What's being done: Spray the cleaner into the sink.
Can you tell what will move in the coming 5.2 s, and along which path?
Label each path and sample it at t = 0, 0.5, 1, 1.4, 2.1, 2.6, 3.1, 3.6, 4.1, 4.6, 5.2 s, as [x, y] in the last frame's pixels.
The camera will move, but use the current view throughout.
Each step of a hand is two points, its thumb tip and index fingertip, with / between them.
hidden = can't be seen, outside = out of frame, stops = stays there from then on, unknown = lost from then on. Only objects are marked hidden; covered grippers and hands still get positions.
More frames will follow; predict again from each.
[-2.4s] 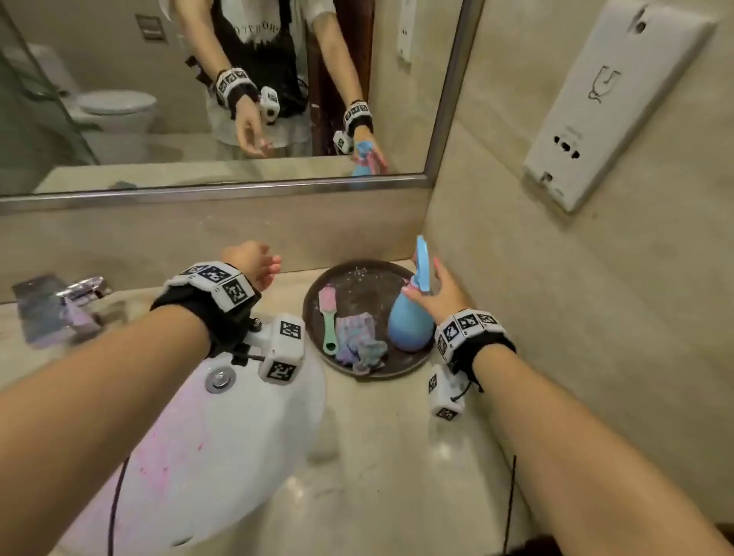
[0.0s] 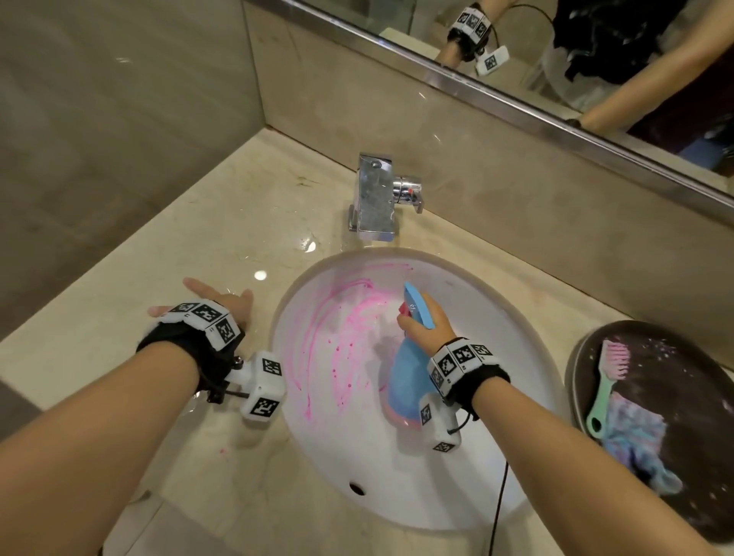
blue spray bottle: [411, 367] [400, 371] [390, 375] [383, 382] [399, 417] [424, 427] [451, 408] [471, 372] [610, 358] outside [732, 443]

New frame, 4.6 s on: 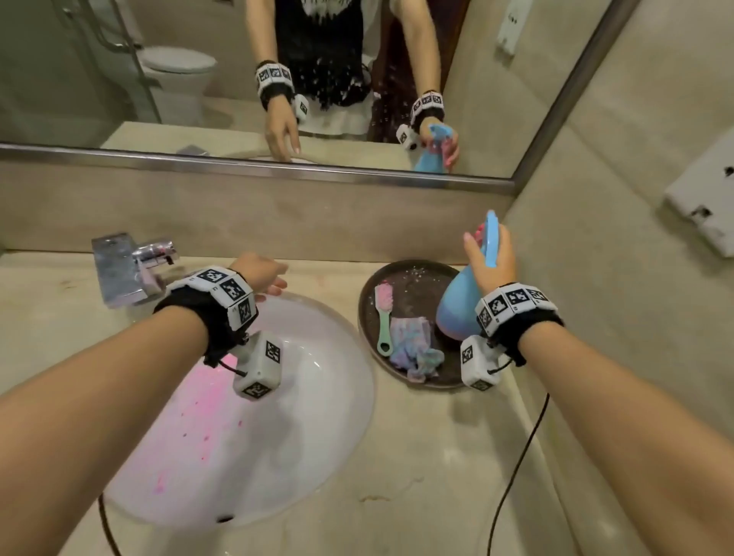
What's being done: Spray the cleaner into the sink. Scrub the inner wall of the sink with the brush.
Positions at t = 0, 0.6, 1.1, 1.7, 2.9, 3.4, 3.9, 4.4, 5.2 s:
blue spray bottle: [466, 293] [475, 310] [480, 322] stops
green scrub brush with pink bristles: [384, 316] [384, 316] [384, 316] [387, 311] [227, 330] [241, 323] [232, 310] [255, 323] [258, 322]
left hand: [286, 265]/[286, 273] [317, 268]/[316, 275] [310, 277]/[309, 284] [194, 331]/[199, 337] [102, 378]/[43, 376] [112, 381]/[44, 376] [114, 383]/[41, 376] stops
right hand: [465, 235]/[480, 226] [465, 274]/[499, 261] [444, 312]/[455, 329] [383, 324]/[396, 329] [234, 327]/[241, 332] [250, 315]/[253, 320] [243, 305]/[252, 310] [263, 318]/[269, 324] [265, 316]/[276, 322]

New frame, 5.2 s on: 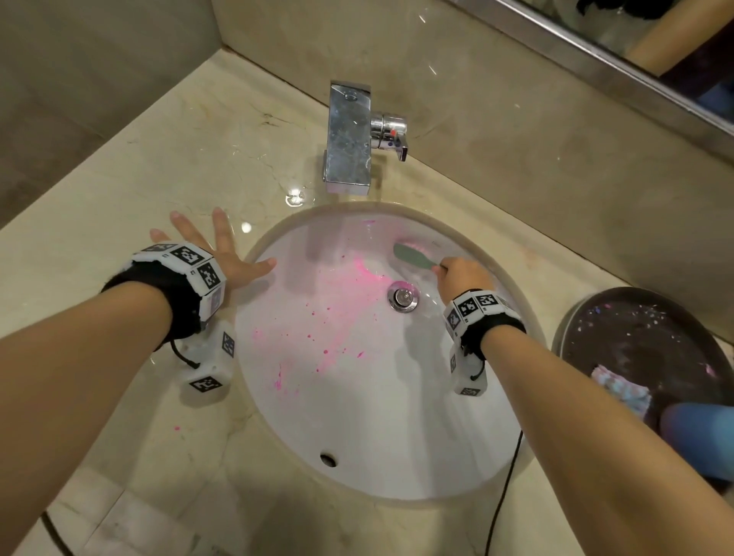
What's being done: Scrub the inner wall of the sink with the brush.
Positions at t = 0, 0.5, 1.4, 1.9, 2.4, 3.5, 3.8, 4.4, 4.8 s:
green scrub brush with pink bristles: [425, 263] [423, 252] [428, 255] [423, 273] [399, 240] [391, 237] [388, 243] [398, 258] [393, 252]
right hand: [438, 262]/[442, 273] [439, 257]/[441, 272] [442, 261]/[444, 280] [431, 278]/[432, 295] [413, 247]/[410, 262] [405, 241]/[403, 254] [400, 246]/[405, 262] [406, 258]/[418, 277] [403, 251]/[416, 270]

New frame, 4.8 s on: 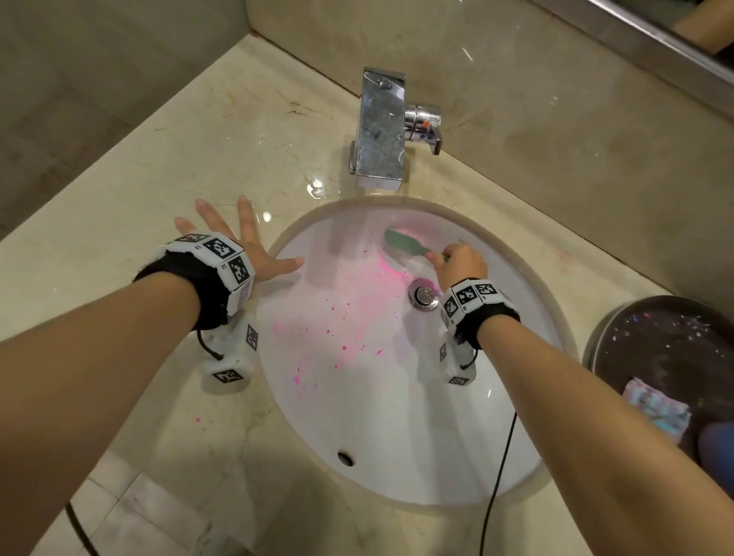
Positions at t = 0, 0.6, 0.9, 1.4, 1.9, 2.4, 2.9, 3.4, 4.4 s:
green scrub brush with pink bristles: [417, 249] [413, 236] [406, 233] [413, 245] [397, 231] [400, 231] [415, 262] [452, 290] [360, 263]
left hand: [305, 260]/[241, 196] [305, 263]/[241, 195] [304, 263]/[241, 195] [304, 264]/[241, 195] [303, 264]/[241, 195] [304, 263]/[241, 194] [302, 262]/[241, 195] [306, 259]/[245, 199] [325, 219]/[333, 172]
right hand: [429, 248]/[440, 268] [427, 240]/[438, 258] [420, 235]/[433, 252] [424, 245]/[440, 259] [409, 231]/[424, 247] [414, 231]/[428, 247] [426, 265]/[433, 286] [442, 309]/[433, 308] [353, 280]/[353, 272]

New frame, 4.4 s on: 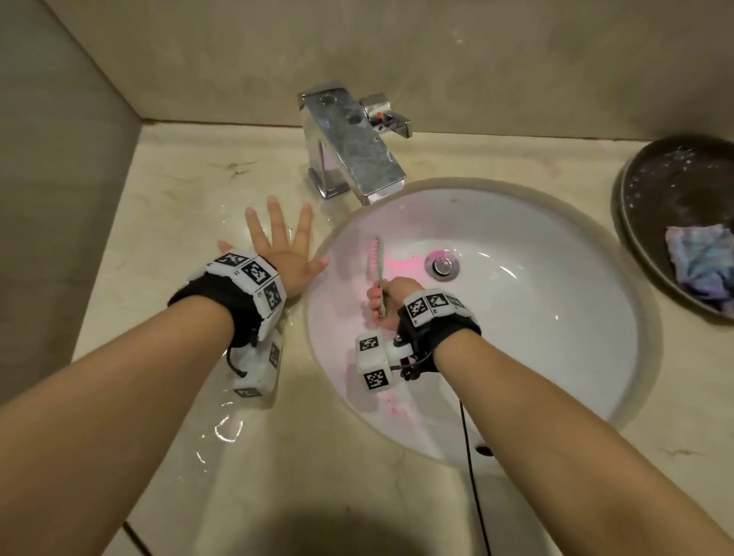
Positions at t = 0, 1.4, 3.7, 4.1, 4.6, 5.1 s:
green scrub brush with pink bristles: [378, 273] [358, 291] [409, 259] [418, 245] [371, 255] [371, 256]
right hand: [380, 292]/[379, 285] [361, 304]/[359, 300] [408, 274]/[410, 266] [423, 247]/[418, 233] [374, 271]/[372, 260] [370, 273]/[366, 270]

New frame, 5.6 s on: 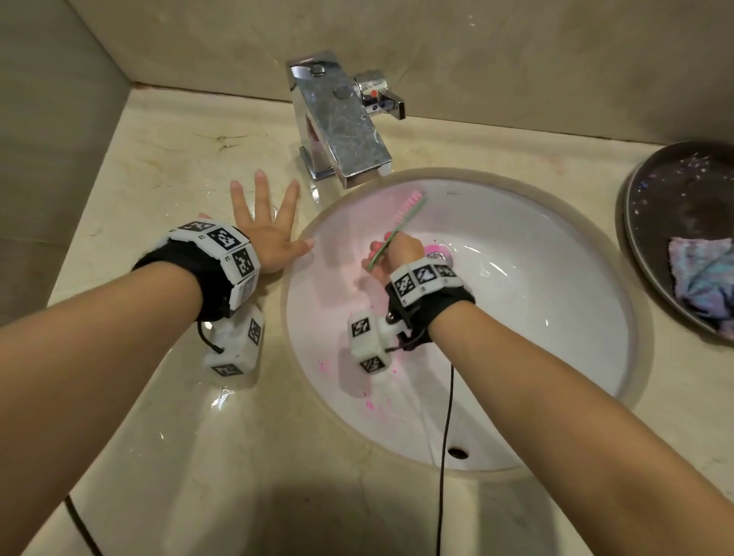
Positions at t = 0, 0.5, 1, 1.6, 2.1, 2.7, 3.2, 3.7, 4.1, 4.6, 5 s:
green scrub brush with pink bristles: [397, 228] [383, 253] [351, 260] [348, 289] [353, 344] [355, 369] [372, 351] [366, 348] [386, 367] [388, 390] [398, 396]
left hand: [316, 239]/[296, 184] [315, 237]/[297, 185] [315, 238]/[297, 185] [316, 225]/[297, 185] [317, 225]/[297, 183] [319, 225]/[298, 184] [316, 227]/[298, 185] [311, 263]/[280, 210] [315, 336]/[265, 287] [307, 359]/[262, 325] [302, 356]/[260, 322]
right hand: [387, 244]/[381, 237] [383, 268]/[376, 268] [360, 266]/[353, 282] [353, 285]/[366, 310] [357, 345]/[377, 355] [360, 364]/[382, 378] [375, 349]/[394, 366] [368, 347]/[386, 363] [385, 364]/[409, 380] [391, 385]/[415, 402] [402, 392]/[424, 405]

